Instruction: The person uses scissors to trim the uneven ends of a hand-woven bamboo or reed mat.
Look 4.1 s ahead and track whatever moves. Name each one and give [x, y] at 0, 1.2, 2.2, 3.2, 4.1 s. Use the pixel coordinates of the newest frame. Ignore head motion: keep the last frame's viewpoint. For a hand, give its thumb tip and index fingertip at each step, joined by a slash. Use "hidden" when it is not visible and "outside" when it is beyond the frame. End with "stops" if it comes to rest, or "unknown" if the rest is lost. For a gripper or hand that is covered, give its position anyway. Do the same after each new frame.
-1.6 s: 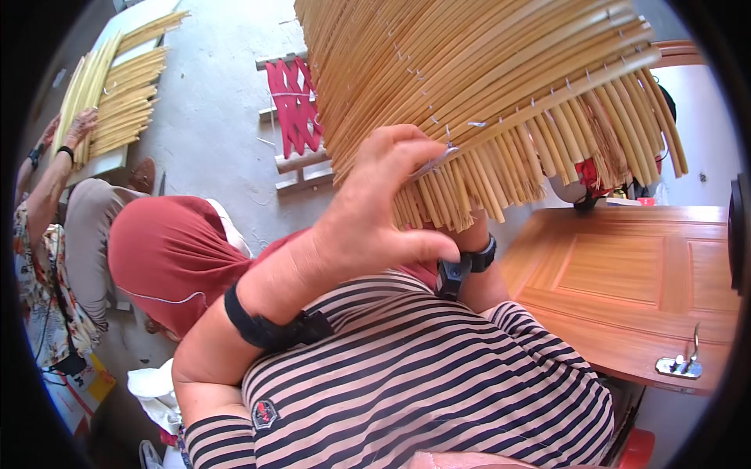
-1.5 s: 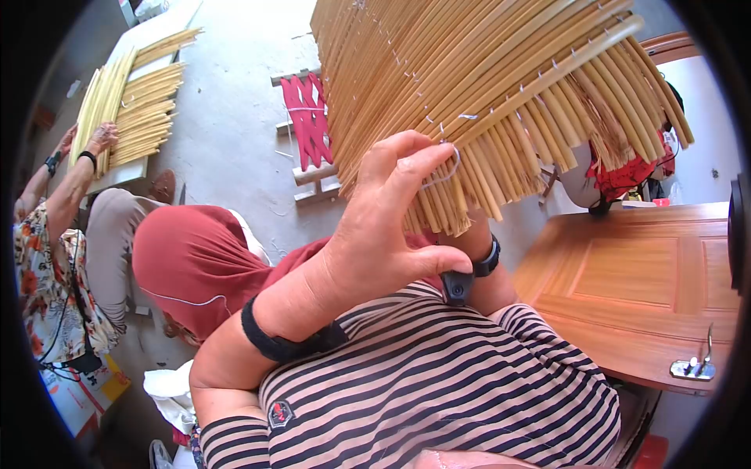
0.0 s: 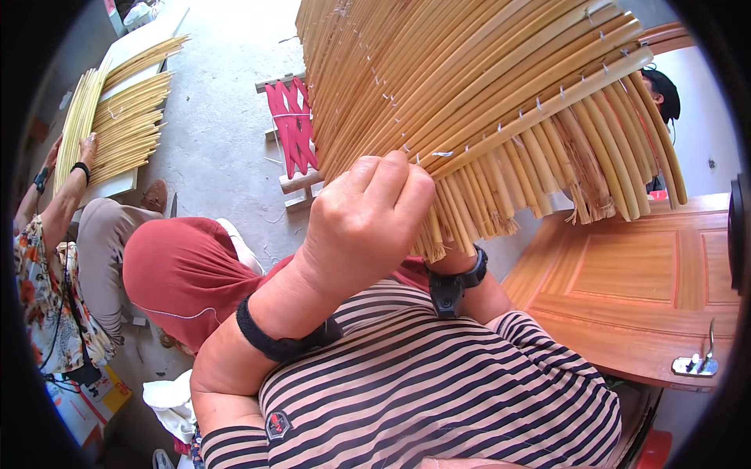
woven reed mat: [464, 94] [452, 76] [160, 76] [329, 164] [323, 126]
teal-handled scissors: hidden hidden [375, 140] [405, 185] [330, 142]
left hand: [401, 184]/[414, 173] [412, 203]/[398, 128] [129, 173]/[116, 159] [276, 228]/[275, 216] [233, 163]/[231, 149]
right hand: [433, 181]/[414, 149] [437, 158]/[446, 116] [364, 154]/[386, 129] [394, 211]/[390, 170] [361, 147]/[330, 128]

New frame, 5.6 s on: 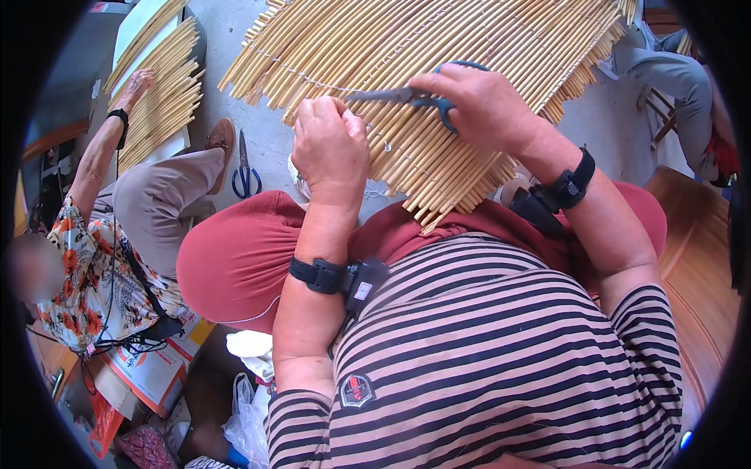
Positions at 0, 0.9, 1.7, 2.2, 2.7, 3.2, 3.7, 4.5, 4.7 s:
woven reed mat: [422, 61] [438, 57] hidden [467, 70] [427, 67] stops
teal-handled scissors: [418, 96] [415, 73] hidden [698, 200] [509, 98] [497, 89] [495, 97] [496, 116] [497, 109]
left hand: [347, 116]/[337, 113] [323, 116]/[329, 101] unknown
right hand: [454, 98]/[418, 75] [424, 103]/[422, 61] unknown

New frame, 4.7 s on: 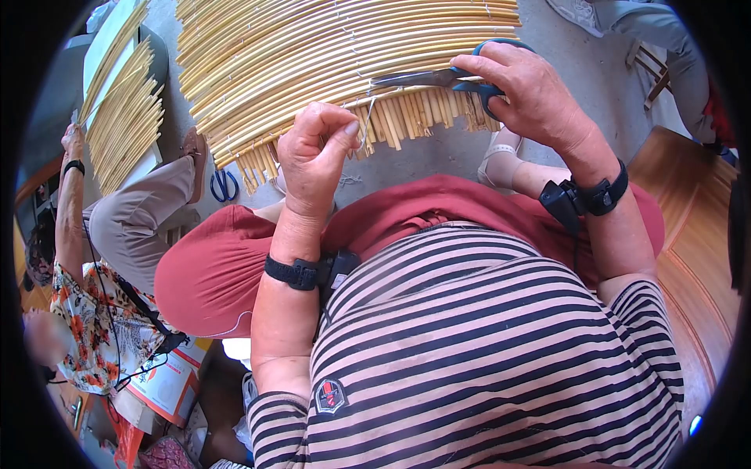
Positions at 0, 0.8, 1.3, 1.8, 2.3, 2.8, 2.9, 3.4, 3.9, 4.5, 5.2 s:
woven reed mat: [346, 49] [341, 42] [330, 33] [320, 12] [310, 7] [350, 30] [355, 37] [344, 38] [340, 46] [333, 48] [325, 37]
teal-handled scissors: [448, 77] [437, 73] [422, 19] [401, 38] [407, 14] [440, 79] [442, 91] [447, 89] [422, 92] [427, 92] [409, 79]
left hand: [354, 125]/[352, 126] [347, 111]/[344, 111] [339, 82]/[340, 76] [334, 113]/[289, 52] [291, 99]/[285, 42] [319, 118]/[323, 62] [321, 122]/[327, 67] [312, 130]/[317, 77] [310, 133]/[314, 81] [308, 130]/[309, 82] [303, 122]/[294, 68]
right hand: [500, 88]/[460, 58] [485, 84]/[440, 54] [449, 47]/[432, 12] [448, 42]/[401, 16] [458, 2]/outside [493, 88]/[449, 61] [486, 100]/[448, 72] [495, 99]/[451, 72] [474, 101]/[426, 75] [483, 96]/[428, 74] [457, 79]/[411, 58]

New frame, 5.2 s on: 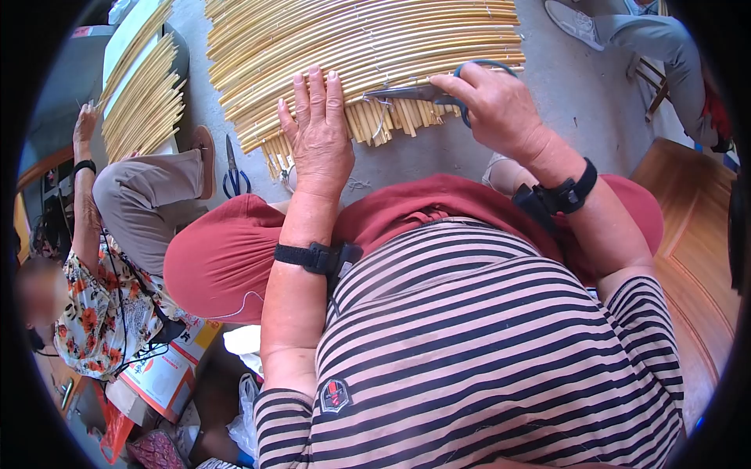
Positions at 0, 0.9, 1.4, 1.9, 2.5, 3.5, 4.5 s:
woven reed mat: [361, 49] [355, 43] [353, 37] [357, 39] [352, 40] [363, 2] hidden
teal-handled scissors: [434, 93] [423, 79] [421, 81] [431, 71] [423, 77] outside outside
left hand: [334, 123]/[334, 74] [335, 128]/[297, 72] [330, 121]/[295, 69] [329, 120]/[297, 72] [323, 116]/[297, 70] [357, 103]/[360, 69] unknown
right hand: [473, 95]/[437, 75] [465, 81]/[426, 62] [464, 88]/[424, 63] [481, 71]/[434, 52] [465, 83]/[426, 62] [508, 12]/outside outside

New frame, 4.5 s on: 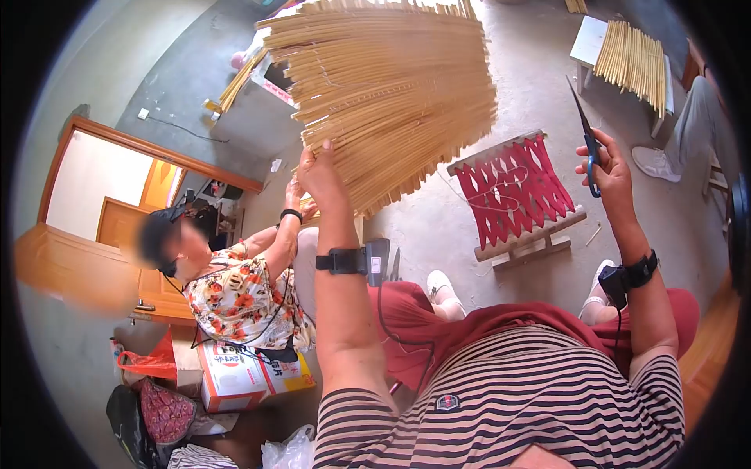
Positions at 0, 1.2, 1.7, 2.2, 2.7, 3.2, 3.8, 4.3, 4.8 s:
woven reed mat: [387, 100] [513, 212] [532, 232] [531, 229] [525, 232] [524, 231] [527, 230] [524, 227] [451, 166]
teal-handled scissors: [589, 138] [506, 209] [509, 209] [510, 213] [504, 212] [505, 221] [499, 226] [515, 228] [557, 226]
left hand: [329, 141]/[325, 135] [429, 238]/[433, 233] [434, 220]/[448, 225] [455, 224]/[457, 222] [451, 225]/[456, 222] [454, 227]/[457, 225] [453, 227]/[457, 224] [450, 222]/[463, 222] [377, 207]/[381, 199]
right hand: [586, 162]/[588, 130] [531, 219]/[506, 196] [529, 207]/[504, 201] [529, 209]/[505, 205] [523, 206]/[498, 203] [528, 219]/[503, 211] [522, 231]/[498, 216] [523, 248]/[519, 221] [556, 252]/[559, 216]

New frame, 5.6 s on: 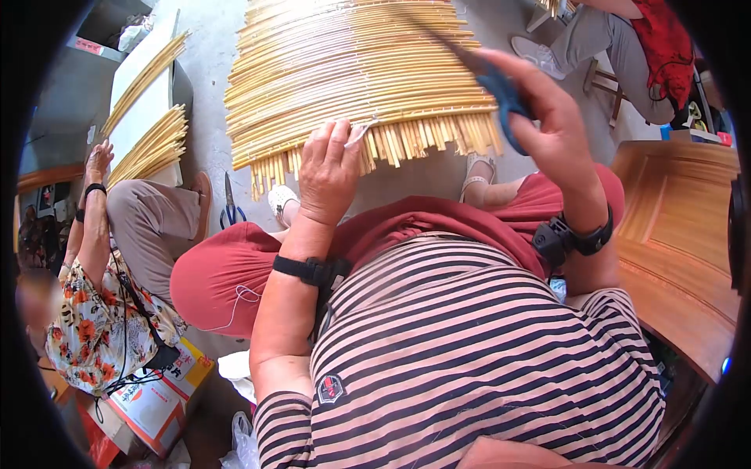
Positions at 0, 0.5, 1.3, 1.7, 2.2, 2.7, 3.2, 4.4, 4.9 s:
woven reed mat: [358, 76] [368, 95] [369, 110] [365, 113] [364, 114] [364, 113] [364, 110] outside outside
teal-handled scissors: [487, 73] [436, 113] [423, 132] [414, 145] [421, 150] [414, 146] [400, 144] [579, 31] [541, 19]
left hand: [354, 148]/[359, 129] [358, 183]/[366, 146] [359, 189]/[361, 158] [353, 185]/[356, 163] [348, 187]/[344, 157] [350, 187]/[346, 162] [353, 180]/[338, 147] [289, 32]/[271, 28] unknown
right hand: [513, 112]/[487, 54] [471, 113]/[438, 101] [459, 129]/[426, 120] [448, 148]/[419, 136] [453, 147]/[423, 138] [450, 151]/[418, 136] [429, 154]/[401, 132] [579, 42]/[574, 18] [540, 39]/[533, 9]

